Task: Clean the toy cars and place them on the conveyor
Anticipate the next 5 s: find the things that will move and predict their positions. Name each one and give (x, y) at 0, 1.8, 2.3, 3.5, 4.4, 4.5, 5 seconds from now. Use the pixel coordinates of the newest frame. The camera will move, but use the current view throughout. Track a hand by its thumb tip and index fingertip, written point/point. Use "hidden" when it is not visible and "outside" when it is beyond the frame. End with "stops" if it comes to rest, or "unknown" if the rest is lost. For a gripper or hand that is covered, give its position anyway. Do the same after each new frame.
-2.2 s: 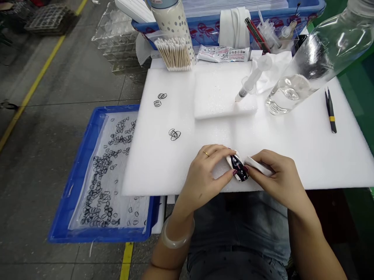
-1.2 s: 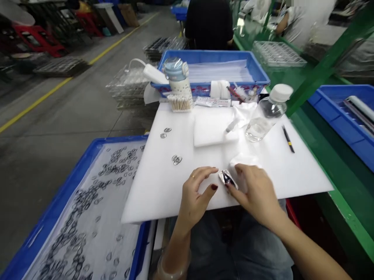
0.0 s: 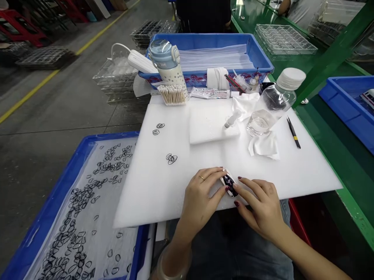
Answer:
black and white toy car: (229, 184) hidden outside hidden hidden hidden hidden
black and white toy car: hidden (312, 111) (224, 180) (232, 184) stops
clear plastic syringe: (233, 119) (233, 119) (233, 119) hidden (267, 176) stops
left hand: (224, 184)/(228, 173) (221, 183)/(224, 176) (218, 197)/(224, 169) (234, 191)/(232, 177) stops
right hand: (239, 197)/(234, 185) (316, 114)/(325, 109) (238, 180)/(226, 172) unknown

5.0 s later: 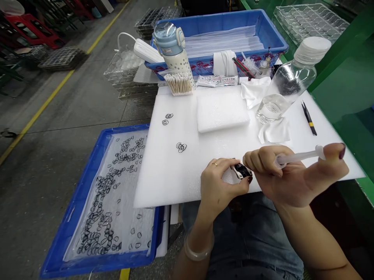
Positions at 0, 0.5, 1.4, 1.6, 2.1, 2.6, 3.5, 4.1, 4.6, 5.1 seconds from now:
white wiping cloth: (274, 131) (274, 131) (290, 139) (286, 141) (280, 139) (313, 127) outside (349, 97) outside (362, 82)
clear plastic syringe: (283, 159) (246, 93) (234, 106) stops
clear bottle with white cap: (289, 82) (289, 82) (289, 82) (289, 82) (289, 82) (289, 82) (289, 82) (321, 88) (302, 89) (277, 83)
left hand: (244, 176)/(241, 167) (243, 185)/(242, 167) (189, 152)/(194, 148) (185, 144)/(189, 143) (184, 145)/(188, 148) (205, 166)/(209, 170) (214, 165)/(214, 163) (230, 169)/(229, 164) (217, 166)/(222, 161) (215, 167)/(222, 162)
right hand: (342, 131)/(281, 173) (253, 77)/(235, 109) (303, 116)/(303, 124) (304, 116)/(297, 130) (290, 121)/(294, 131) (319, 110)/(314, 124) outside outside/(357, 69) (359, 53)/(365, 54) outside

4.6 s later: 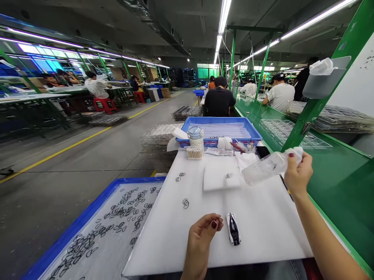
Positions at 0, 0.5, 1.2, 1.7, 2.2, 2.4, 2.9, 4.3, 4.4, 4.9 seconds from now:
white wiping cloth: (297, 155) (281, 176) (234, 215) (242, 217) (250, 229) stops
clear bottle with white cap: (269, 167) (252, 165) stops
left hand: (216, 221)/(219, 219) (214, 221)/(219, 219) (215, 221)/(219, 219) (222, 225)/(222, 222) (236, 233)/(237, 228) (234, 233)/(233, 225) (228, 231)/(233, 219) (231, 232)/(233, 217) stops
right hand: (286, 156)/(292, 155) (294, 162)/(293, 173) (236, 219)/(231, 217) (245, 221)/(241, 222) (241, 226)/(241, 229) stops

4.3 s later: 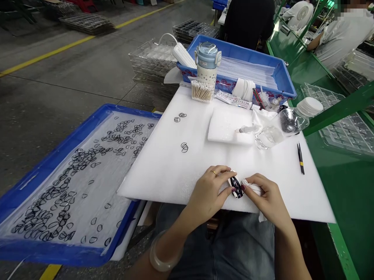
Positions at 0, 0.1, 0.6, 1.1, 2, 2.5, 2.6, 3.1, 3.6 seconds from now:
white wiping cloth: (252, 188) (253, 188) (252, 188) (252, 188) (250, 188) (251, 188) (250, 189) (248, 193) (268, 167)
right hand: (243, 185)/(240, 186) (243, 185)/(241, 186) (241, 184)/(240, 186) (242, 185)/(241, 187) (240, 187)/(241, 186) (241, 185)/(241, 186) (240, 186)/(240, 186) (249, 195)/(243, 189) (274, 176)/(277, 164)

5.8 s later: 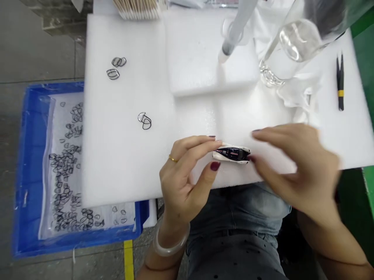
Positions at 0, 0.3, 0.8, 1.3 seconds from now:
left hand: (216, 157)/(225, 144) (225, 157)/(229, 147) (228, 154)/(232, 146) (225, 155)/(233, 147)

